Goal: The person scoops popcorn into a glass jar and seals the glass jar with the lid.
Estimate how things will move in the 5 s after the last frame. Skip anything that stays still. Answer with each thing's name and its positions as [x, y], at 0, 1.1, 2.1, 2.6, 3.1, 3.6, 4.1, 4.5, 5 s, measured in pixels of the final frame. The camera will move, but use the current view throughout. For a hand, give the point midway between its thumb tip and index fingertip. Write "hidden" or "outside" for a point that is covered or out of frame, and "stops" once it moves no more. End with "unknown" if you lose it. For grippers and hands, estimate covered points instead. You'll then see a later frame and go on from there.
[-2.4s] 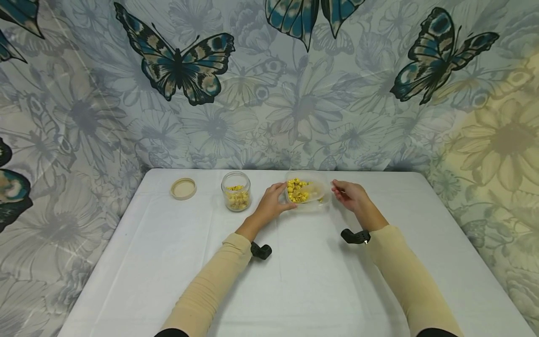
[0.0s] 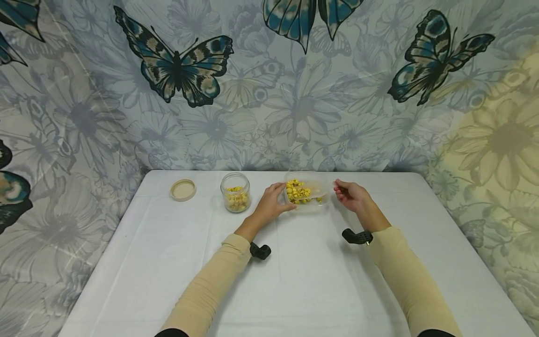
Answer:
clear plastic scoop: [312, 190] [309, 184] [305, 176] [297, 173] [286, 168] [276, 167] [266, 170] [261, 170] [255, 166]
left hand: [299, 194] [297, 190] [288, 177] [280, 173] [267, 167] [251, 170] [243, 179] [241, 186] [240, 186]
right hand: [343, 181] [342, 173] [337, 167] [330, 164] [319, 157] [308, 157] [297, 158] [290, 156] [280, 147]

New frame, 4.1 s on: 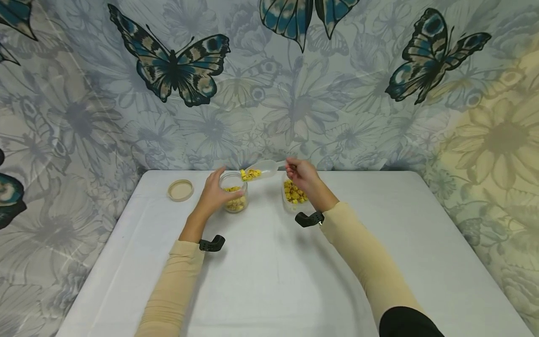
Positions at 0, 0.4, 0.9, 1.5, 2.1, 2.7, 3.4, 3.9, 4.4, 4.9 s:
clear plastic scoop: [264, 169] [259, 170] [253, 166] [255, 166] [256, 166] [256, 166] [258, 166] [264, 165] [272, 163] [281, 161]
left hand: [240, 179] [238, 186] [238, 186] [238, 186] [238, 186] [238, 186] [239, 186] [239, 184] [242, 179] [251, 175]
right hand: [295, 158] [288, 156] [278, 146] [281, 147] [283, 150] [283, 149] [286, 149] [294, 149] [303, 147] [311, 144]

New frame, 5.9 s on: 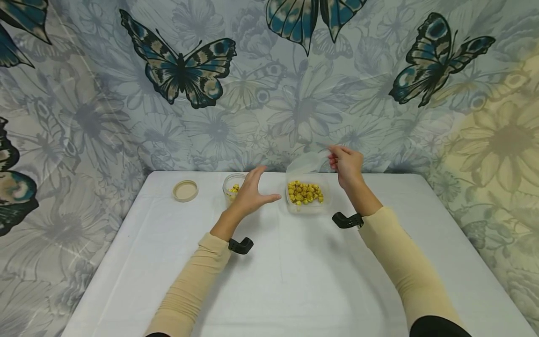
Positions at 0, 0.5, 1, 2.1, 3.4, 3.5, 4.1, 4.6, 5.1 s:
clear plastic scoop: [307, 163] [317, 167] [322, 173] [320, 185] [311, 192] stops
left hand: [280, 180] [289, 185] [296, 189] [300, 195] stops
right hand: [337, 147] [345, 149] [349, 156] [343, 168] [337, 182] stops

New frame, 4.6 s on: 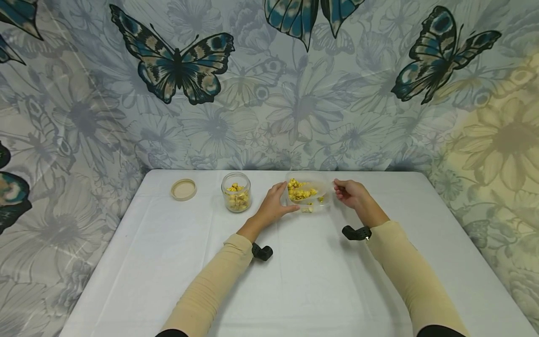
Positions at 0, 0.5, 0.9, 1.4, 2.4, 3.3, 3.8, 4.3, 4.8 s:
clear plastic scoop: [312, 189] [312, 189] [313, 189] [313, 188] [312, 184] [312, 178] [307, 174] [302, 171] [293, 169]
right hand: [341, 182] [342, 181] [343, 180] [344, 179] [345, 175] [342, 168] [339, 165] [333, 162] [324, 159]

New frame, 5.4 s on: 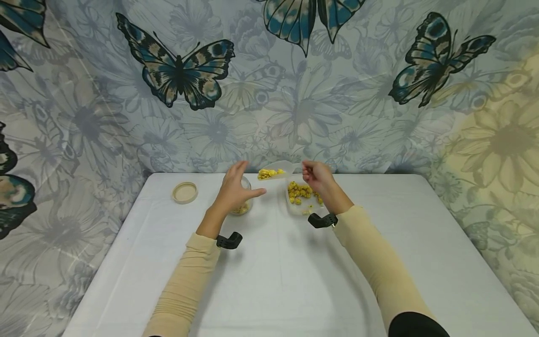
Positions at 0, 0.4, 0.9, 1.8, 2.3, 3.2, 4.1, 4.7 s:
clear plastic scoop: [280, 170] [274, 170] [269, 172] [265, 171] stops
right hand: [311, 161] [306, 160] [299, 161] [292, 157] [282, 149] [286, 150] stops

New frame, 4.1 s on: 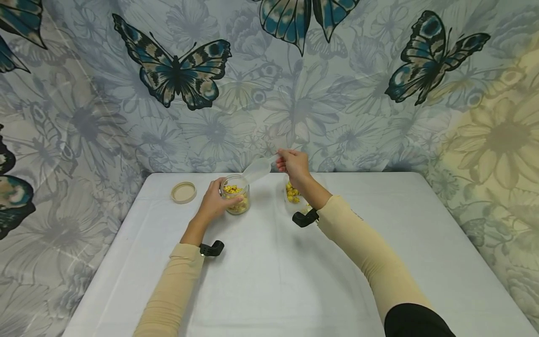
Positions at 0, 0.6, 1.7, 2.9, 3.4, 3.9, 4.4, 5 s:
clear plastic scoop: [259, 168] [260, 169] [269, 160] [295, 151] [306, 154] [316, 157] [322, 166] [321, 174]
left hand: [241, 188] [241, 187] [243, 181] [269, 173] [280, 175] [292, 184] [294, 188] [296, 191]
right hand: [284, 151] [285, 151] [298, 143] [329, 135] [339, 139] [347, 144] [350, 149] [341, 154]

